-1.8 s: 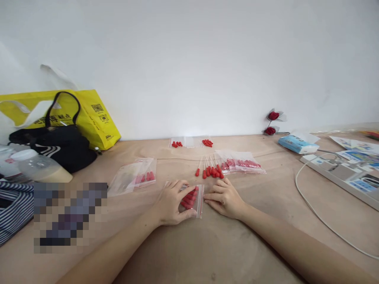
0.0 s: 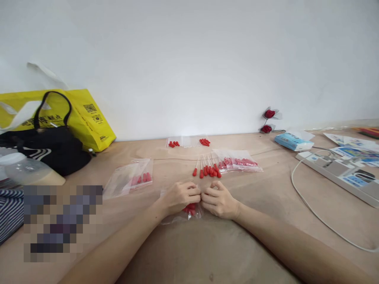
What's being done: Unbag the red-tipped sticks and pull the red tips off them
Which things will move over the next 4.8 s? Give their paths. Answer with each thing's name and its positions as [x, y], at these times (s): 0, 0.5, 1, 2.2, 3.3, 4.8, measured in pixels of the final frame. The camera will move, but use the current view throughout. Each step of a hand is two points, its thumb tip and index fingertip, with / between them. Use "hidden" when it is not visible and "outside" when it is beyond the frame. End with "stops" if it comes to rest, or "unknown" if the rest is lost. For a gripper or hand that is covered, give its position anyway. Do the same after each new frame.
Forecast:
bunch of red-tipped sticks: hidden hidden hidden [190, 201] [215, 197] [194, 173]
left hand: [198, 197]/[195, 202] [192, 214]/[199, 190] [190, 211]/[197, 189] [191, 211]/[196, 189] [190, 210]/[194, 192] [189, 211]/[193, 195]
right hand: [203, 198]/[206, 205] [207, 204]/[202, 205] [197, 216]/[193, 195] [198, 206]/[193, 199] [213, 203]/[211, 199] [193, 178]/[192, 175]

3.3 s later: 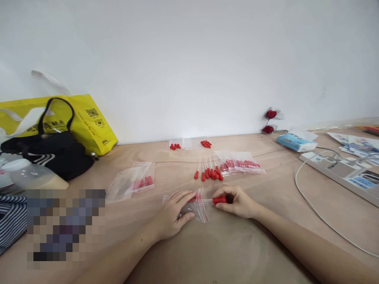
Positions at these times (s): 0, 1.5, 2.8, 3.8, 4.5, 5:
clear zip bag: [185, 206] [184, 208] [187, 206] [188, 207] [189, 206] [180, 214]
bunch of red-tipped sticks: [218, 200] [196, 176] [192, 176] stops
bunch of red-tipped sticks: hidden hidden [196, 206] [213, 202] [211, 166] [201, 172]
left hand: [192, 214]/[196, 195] [191, 215]/[195, 198] [195, 215]/[198, 194] [196, 217]/[198, 196] [192, 205]/[194, 192] [177, 202]/[176, 199]
right hand: [216, 207]/[214, 202] [195, 181]/[194, 178] [200, 215]/[204, 203] [213, 208]/[213, 203] [210, 167]/[206, 166] [198, 177]/[199, 175]

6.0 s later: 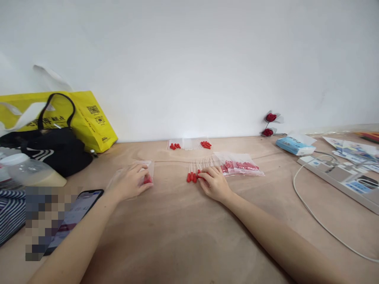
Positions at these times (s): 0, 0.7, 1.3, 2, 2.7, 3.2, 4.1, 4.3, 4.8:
clear zip bag: [144, 177] [151, 169] [172, 183] [181, 196] [182, 194] [182, 194] [186, 197] [186, 198] [186, 201]
left hand: [151, 182]/[146, 179] [157, 174]/[159, 175] [173, 196]/[172, 201] [197, 207]/[196, 204] [195, 203]/[194, 209] [196, 202]/[193, 209] [199, 201]/[209, 199] [203, 200]/[208, 202] [200, 201]/[201, 203]
right hand: [201, 179]/[198, 177] [202, 177]/[202, 177] [208, 191]/[206, 191] [205, 201]/[207, 202] [203, 202]/[199, 202] [202, 199]/[202, 201] [209, 199]/[209, 206] [209, 200]/[209, 206] [206, 204]/[204, 207]

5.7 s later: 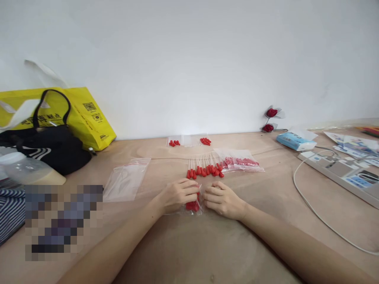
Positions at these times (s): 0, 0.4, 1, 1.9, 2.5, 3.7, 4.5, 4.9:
bunch of red-tipped sticks: hidden [196, 206] [195, 203] [204, 200] [233, 187] [182, 172] stops
left hand: [195, 197]/[197, 200] [188, 214]/[194, 194] [188, 208]/[194, 194] [187, 210]/[192, 193] [187, 210]/[192, 194] [190, 165]/[184, 165] [185, 171]/[178, 170] [181, 182]/[180, 180]
right hand: [206, 201]/[208, 206] [207, 202]/[203, 203] [198, 217]/[198, 198] [204, 207]/[204, 201] [234, 191]/[235, 185] [212, 193]/[212, 196] [205, 193]/[203, 193] [204, 195]/[202, 193]

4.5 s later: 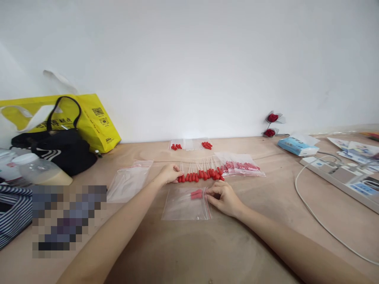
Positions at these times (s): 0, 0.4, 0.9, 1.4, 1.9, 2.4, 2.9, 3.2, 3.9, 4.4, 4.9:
clear zip bag: [187, 204] [187, 204] [189, 203] [189, 204] [189, 203] [188, 205] [188, 205] [188, 205] [190, 207] [188, 230] [135, 190]
pair of red-tipped sticks: [196, 194] [196, 194] [196, 194] [205, 200] [242, 182] [193, 198] [174, 176] stops
left hand: [187, 174]/[180, 173] [182, 185]/[181, 182] [188, 210]/[193, 192] [188, 211]/[193, 193] [187, 211]/[191, 194] [198, 184]/[196, 187] [181, 171]/[178, 170] [179, 171]/[175, 170] [199, 208]/[203, 199] [194, 205]/[192, 203] [129, 177]/[126, 179]
right hand: [206, 196]/[204, 197] [204, 199]/[203, 196] [200, 202]/[200, 194] [205, 207]/[209, 200] [241, 184]/[244, 182] [201, 210]/[193, 209] [216, 197]/[214, 198] [214, 198]/[213, 200] [206, 199]/[212, 199] [204, 210]/[204, 201] [227, 181]/[226, 182]

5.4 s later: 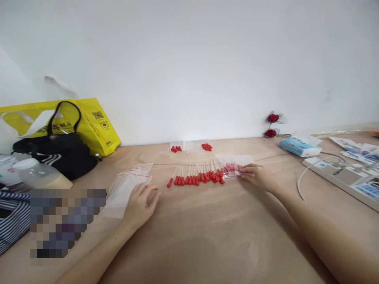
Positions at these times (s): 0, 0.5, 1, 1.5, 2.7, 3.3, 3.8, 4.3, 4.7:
clear zip bag: [242, 167] [238, 168] [191, 216] [185, 219] [185, 222] [185, 218] [187, 213] stops
left hand: [157, 192]/[157, 190] [169, 201]/[171, 200] [177, 197]/[183, 199] [181, 206]/[185, 201] [200, 210]/[200, 214] [191, 206]/[198, 208] [188, 224]/[194, 201] [189, 215]/[193, 201] [189, 216]/[193, 202]
right hand: [243, 176]/[239, 174] [253, 156]/[254, 160] [206, 193]/[212, 197] [212, 209]/[210, 212] [208, 212]/[209, 220] [211, 208]/[212, 215] [204, 213]/[201, 209] [200, 220]/[199, 213] [198, 218]/[201, 214]

